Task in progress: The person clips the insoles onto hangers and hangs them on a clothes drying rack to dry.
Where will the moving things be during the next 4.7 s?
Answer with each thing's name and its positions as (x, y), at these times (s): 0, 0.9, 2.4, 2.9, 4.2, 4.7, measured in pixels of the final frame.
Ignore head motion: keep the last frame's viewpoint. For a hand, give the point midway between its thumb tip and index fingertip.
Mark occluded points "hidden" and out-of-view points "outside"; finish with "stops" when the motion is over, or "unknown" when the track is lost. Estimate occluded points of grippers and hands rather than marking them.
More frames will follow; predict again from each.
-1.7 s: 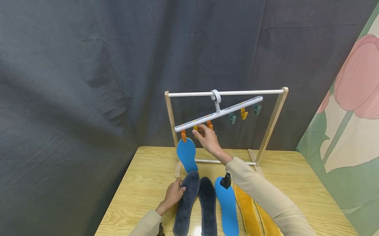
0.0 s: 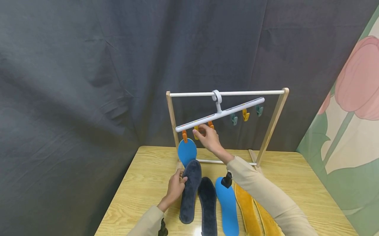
dark navy fleece insole: (190, 191) (192, 177) (199, 167) (201, 167) (201, 159) (200, 157)
left hand: (191, 175) (192, 164) (196, 156) (197, 155) (197, 159) (198, 169)

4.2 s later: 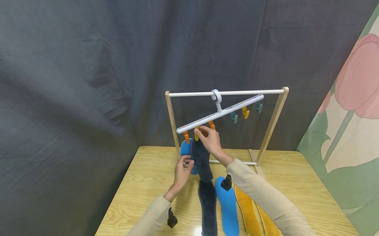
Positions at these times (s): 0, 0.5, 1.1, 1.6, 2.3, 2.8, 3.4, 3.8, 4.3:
dark navy fleece insole: (201, 159) (200, 157) (201, 155) (201, 156) (198, 152) stops
left hand: (196, 159) (198, 169) (202, 177) (204, 181) (206, 182) (205, 184) (205, 186) stops
right hand: (201, 128) (201, 130) (203, 131) (203, 132) (208, 131) (215, 127) (213, 126) stops

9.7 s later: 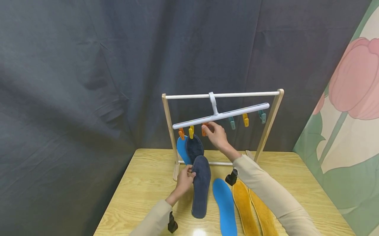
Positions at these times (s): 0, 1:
dark navy fleece insole: (201, 186) (202, 171)
left hand: (200, 171) (200, 158)

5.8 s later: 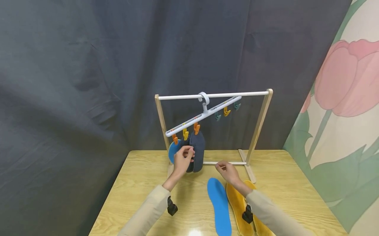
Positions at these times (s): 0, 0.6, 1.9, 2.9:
left hand: (197, 148) (202, 146) (214, 129) (213, 125)
right hand: (220, 166) (222, 181) (221, 191) (220, 193)

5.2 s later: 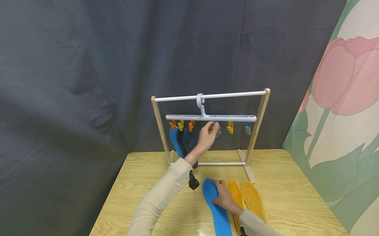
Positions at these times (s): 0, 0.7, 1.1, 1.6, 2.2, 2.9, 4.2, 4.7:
blue insole: (218, 208) (218, 208) (218, 206) (218, 203) (218, 198) (215, 187) (216, 173) (215, 169)
right hand: (216, 192) (220, 191) (221, 188) (222, 184) (225, 178) (224, 171) (226, 159) (227, 156)

